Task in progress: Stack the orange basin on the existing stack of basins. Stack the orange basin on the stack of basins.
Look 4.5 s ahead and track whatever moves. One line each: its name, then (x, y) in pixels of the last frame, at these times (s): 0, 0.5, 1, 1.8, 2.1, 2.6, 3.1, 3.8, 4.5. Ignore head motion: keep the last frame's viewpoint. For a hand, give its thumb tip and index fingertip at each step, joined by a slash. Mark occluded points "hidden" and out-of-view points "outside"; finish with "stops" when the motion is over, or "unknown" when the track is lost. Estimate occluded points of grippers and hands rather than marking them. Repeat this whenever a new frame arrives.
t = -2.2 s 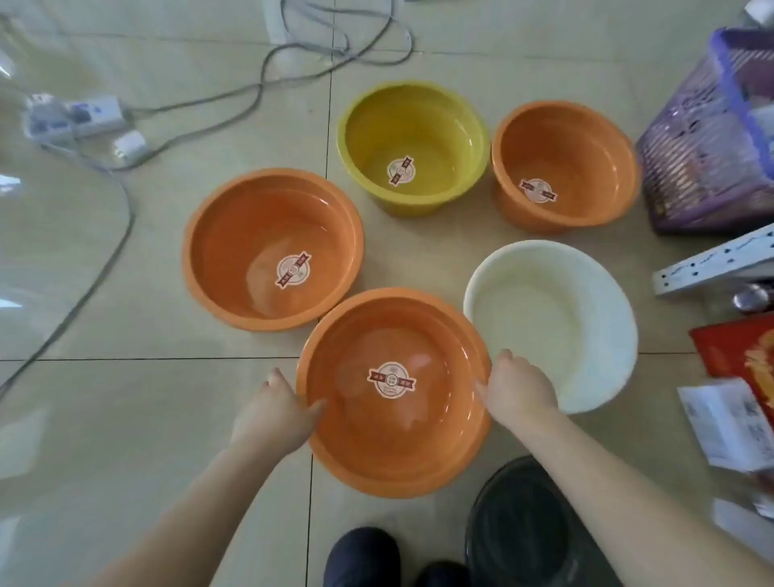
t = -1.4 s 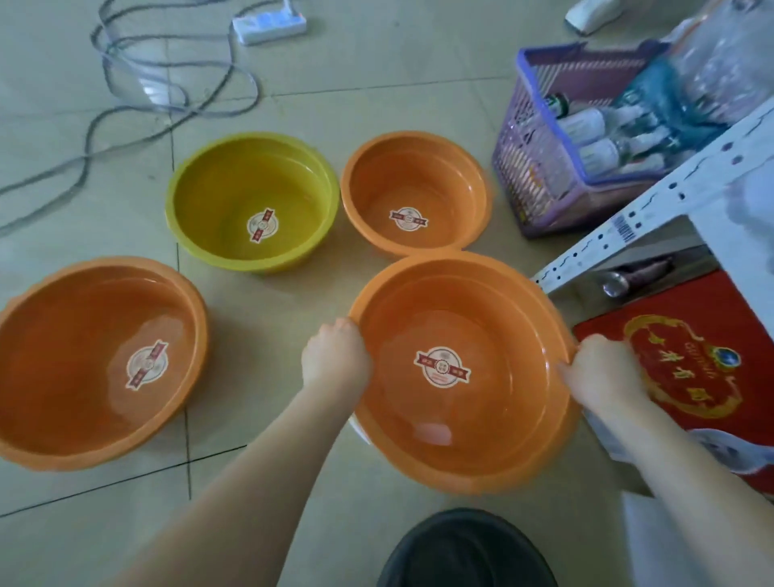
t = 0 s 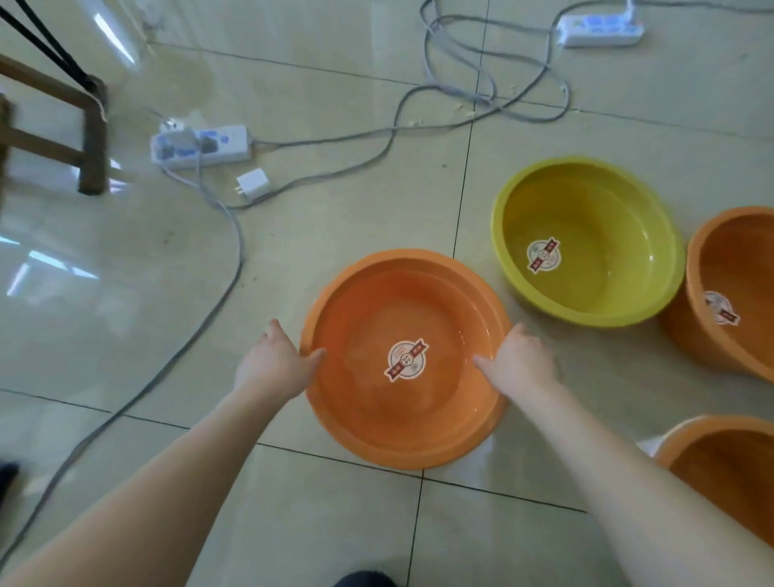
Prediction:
orange plastic basin: (408, 358) (520, 371) (721, 528) (640, 538) (640, 538) (640, 538) (640, 538) hidden hidden
orange plastic basin: (738, 294) (738, 294) (738, 294) (738, 294) (738, 294) (758, 304) outside outside outside
left hand: (321, 346)/(269, 318) (433, 299)/(420, 308) (755, 439)/(735, 425) outside outside (725, 250)/(691, 217) outside (668, 463)/(654, 450) (698, 214)/(578, 135)
right hand: (476, 352)/(518, 340) (727, 385)/(741, 388) outside outside outside outside outside outside outside

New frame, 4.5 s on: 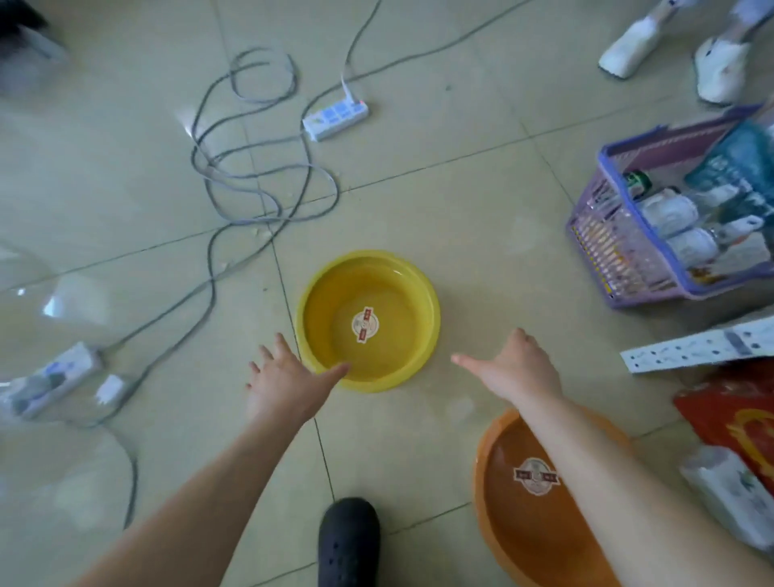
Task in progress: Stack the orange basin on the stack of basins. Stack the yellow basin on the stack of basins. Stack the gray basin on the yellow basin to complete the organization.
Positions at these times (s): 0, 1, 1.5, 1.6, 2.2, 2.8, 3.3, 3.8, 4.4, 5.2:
yellow plastic basin: (369, 320) (402, 334) (611, 524) (592, 525) (568, 512) (568, 512) (568, 512) (565, 510) (561, 507) (618, 456)
translucent gray basin: outside outside outside outside outside outside outside (598, 540) (564, 506) (621, 453)
left hand: (350, 361)/(275, 329) (323, 317)/(313, 316) (504, 444)/(493, 433) (497, 452)/(488, 434) (583, 534)/(569, 474) outside outside (523, 479)/(516, 424) (517, 466)/(465, 411) (549, 417)/(519, 395)
right hand: (451, 355)/(509, 343) (495, 335)/(509, 326) (748, 585)/outside (710, 581)/outside outside outside outside outside (611, 537)/(672, 566) (702, 500)/(703, 494)

